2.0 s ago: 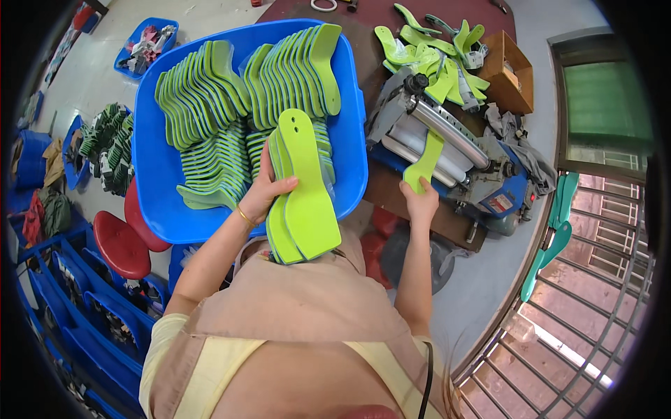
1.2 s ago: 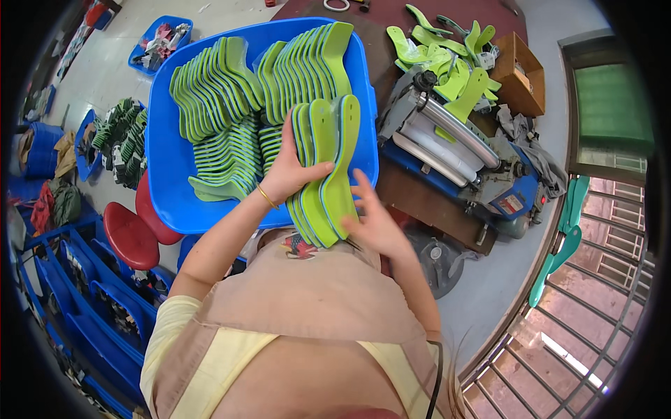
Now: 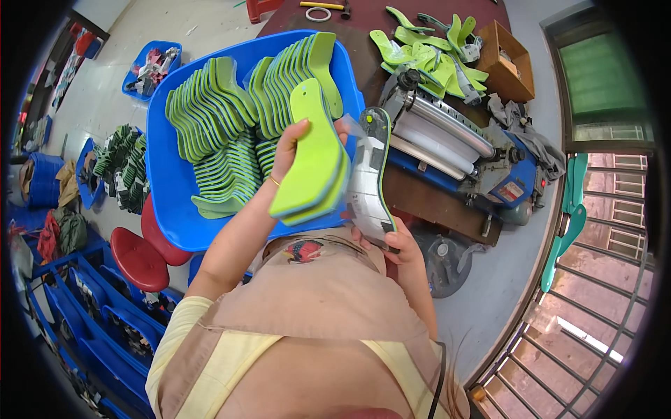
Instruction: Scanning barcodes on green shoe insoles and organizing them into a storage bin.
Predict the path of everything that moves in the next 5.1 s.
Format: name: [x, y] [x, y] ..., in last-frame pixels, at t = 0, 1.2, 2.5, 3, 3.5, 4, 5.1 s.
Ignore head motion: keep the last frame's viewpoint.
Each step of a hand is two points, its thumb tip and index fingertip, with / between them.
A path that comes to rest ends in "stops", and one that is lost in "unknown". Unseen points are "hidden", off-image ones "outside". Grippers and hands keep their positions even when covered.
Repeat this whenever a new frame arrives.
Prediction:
stack of green insoles: [315, 159] [230, 174] [144, 219] [239, 198] [253, 207] [281, 223] [346, 221]
green insole: [370, 176] [472, 190] [222, 192] [194, 231] [201, 241] [239, 285] [188, 369]
clear plastic film strip: [351, 128] [323, 142] [150, 156] hidden hidden hidden hidden
left hand: [306, 122]/[344, 122] [236, 139]/[281, 108] [126, 199]/[144, 158] [227, 166]/[261, 169] [255, 171]/[277, 180] [289, 190]/[316, 202] [356, 238]/[399, 176]
right hand: [391, 239]/[355, 212] [426, 206]/[426, 171] [298, 181]/[307, 171] [295, 181]/[309, 166] [323, 158]/[332, 161] [421, 193]/[431, 190] [424, 215]/[391, 199]

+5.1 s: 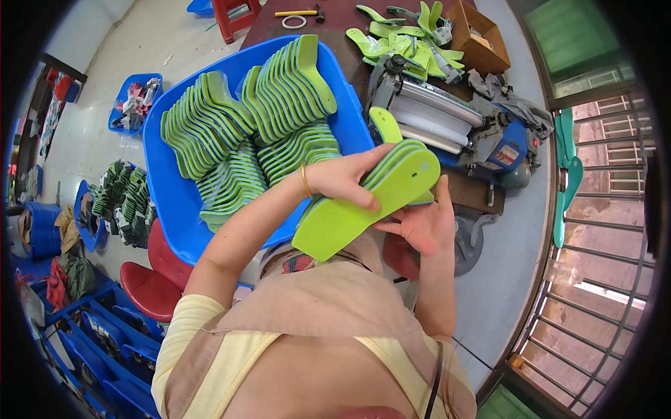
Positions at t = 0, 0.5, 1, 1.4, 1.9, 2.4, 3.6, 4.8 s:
stack of green insoles: [365, 199] [328, 153] [339, 154] [344, 169] [321, 155] [331, 156] [260, 166] [330, 166]
green insole: [390, 134] [446, 121] [460, 71] [460, 71] [460, 71] hidden hidden hidden
green insole: hidden hidden hidden [369, 143] [375, 142] [365, 127] [429, 129] hidden
clear plastic film strip: hidden hidden hidden hidden [353, 109] [342, 102] [249, 114] [351, 124]
left hand: [378, 211]/[405, 149] [298, 123]/[325, 120] [335, 133]/[332, 121] [358, 151]/[345, 125] [313, 119]/[333, 106] [314, 116]/[340, 117] [234, 137]/[249, 123] [347, 152]/[332, 125]
right hand: [434, 183]/[400, 175] [428, 169]/[416, 164] [421, 152]/[427, 146] [391, 197]/[376, 173] [394, 193]/[379, 173] [384, 193]/[373, 162] [413, 147]/[437, 143] [337, 221]/[340, 177]

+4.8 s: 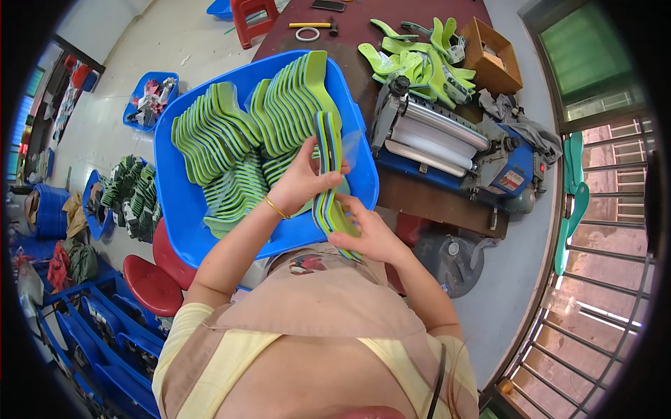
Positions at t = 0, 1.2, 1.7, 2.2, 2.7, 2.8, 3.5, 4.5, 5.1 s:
green insole: [338, 199] [433, 82] [433, 82] [433, 82] hidden hidden hidden hidden hidden
green insole: hidden [302, 174] [418, 182] [435, 155] hidden hidden hidden hidden hidden
stack of green insoles: hidden hidden [313, 99] [313, 99] [313, 99] [320, 97] [312, 111] [321, 177] [347, 187]
green insole: hidden hidden hidden hidden hidden hidden hidden [339, 180] [436, 88]
clear plastic film strip: [351, 147] [321, 138] [142, 178] [203, 323] hidden hidden hidden hidden hidden
left hand: [343, 176]/[333, 145] [295, 144]/[286, 124] [127, 205]/[120, 203] [198, 327]/[204, 329] [188, 294]/[185, 291] [192, 266]/[190, 262] [272, 112]/[272, 111] [314, 201]/[313, 157] [354, 197]/[355, 176]
right hand: [330, 240]/[338, 197] [371, 176]/[372, 172] [424, 212]/[421, 209] [443, 169]/[437, 173] [334, 72]/[311, 58] [328, 69]/[303, 58] [337, 101]/[318, 100] [342, 208]/[340, 204] [369, 247]/[370, 204]

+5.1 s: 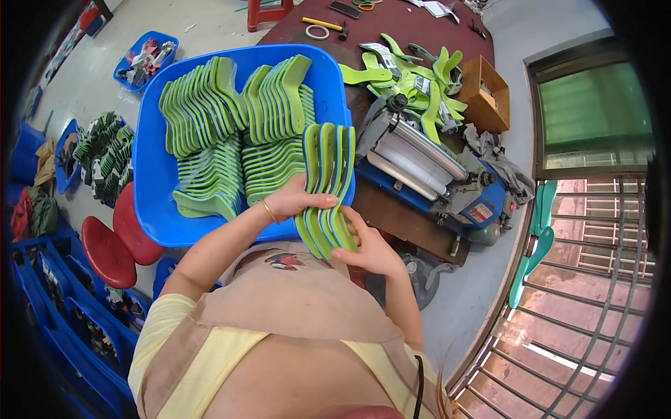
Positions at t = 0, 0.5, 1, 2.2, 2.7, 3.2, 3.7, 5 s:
stack of green insoles: [323, 189] [289, 165] [302, 163] [310, 171] [345, 178] [326, 161] [326, 160] [330, 175]
green insole: [344, 191] [405, 188] [416, 151] hidden hidden hidden hidden hidden
green insole: hidden hidden hidden [404, 174] [437, 108] stops
left hand: [331, 200]/[334, 179] [291, 156]/[302, 155] [312, 163]/[314, 154] [320, 166]/[325, 163] [355, 172]/[361, 164] [338, 149]/[343, 146] [337, 148]/[342, 145] [344, 166]/[345, 164]
right hand: [337, 251]/[344, 209] [386, 220]/[410, 208] [353, 182]/[367, 158] [380, 198]/[397, 193] [380, 260]/[382, 261] [381, 285]/[377, 287] [383, 284]/[378, 286] [392, 239]/[385, 241]

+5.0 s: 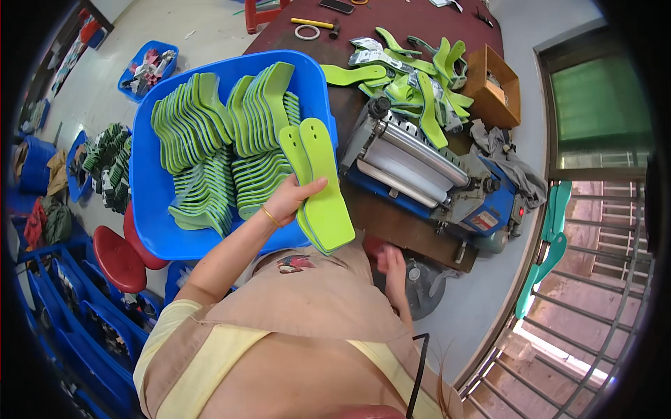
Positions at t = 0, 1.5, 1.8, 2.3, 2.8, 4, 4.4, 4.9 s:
green insole: hidden [313, 183] [362, 185] [390, 194] [396, 158] hidden hidden hidden
stack of green insoles: [260, 110] [260, 110] [260, 110] [264, 113] [267, 159] [224, 217] [239, 215] [276, 225]
green insole: hidden hidden hidden hidden [261, 101] [277, 92] [282, 92] [283, 91]
left hand: [325, 181]/[329, 177] [321, 165]/[327, 162] [316, 127]/[324, 129] [274, 90]/[262, 67] [261, 186]/[260, 156] [225, 233]/[205, 214] [239, 236]/[230, 214] [268, 246]/[272, 232]
right hand: [389, 250]/[382, 250] [353, 193]/[359, 192] [371, 219]/[370, 213] [388, 218]/[385, 219] [363, 190]/[387, 162] [292, 90]/[305, 90] [299, 84]/[327, 67] [239, 171]/[237, 168]

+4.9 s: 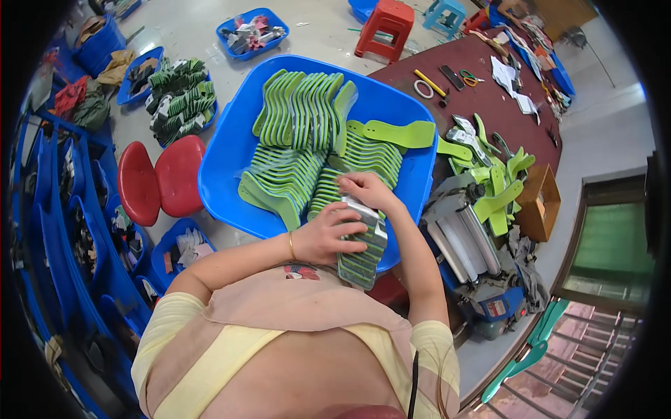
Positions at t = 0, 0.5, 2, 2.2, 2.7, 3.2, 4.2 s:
stack of green insoles: [360, 243] [381, 255] [402, 192] [405, 194] [413, 211] [395, 226] [324, 230]
green insole: hidden hidden [497, 194] [520, 160] hidden hidden hidden
left hand: [343, 257]/[364, 248] [352, 264]/[378, 267] [392, 200]/[399, 174] [392, 202]/[401, 176] [403, 216]/[413, 189] [386, 237]/[400, 199] [324, 209]/[326, 168]
right hand: [343, 181]/[339, 177] [391, 216]/[393, 218] [488, 195]/[500, 191] [516, 164]/[523, 169] [542, 168]/[540, 160] [402, 233]/[408, 201] [362, 266]/[353, 267]

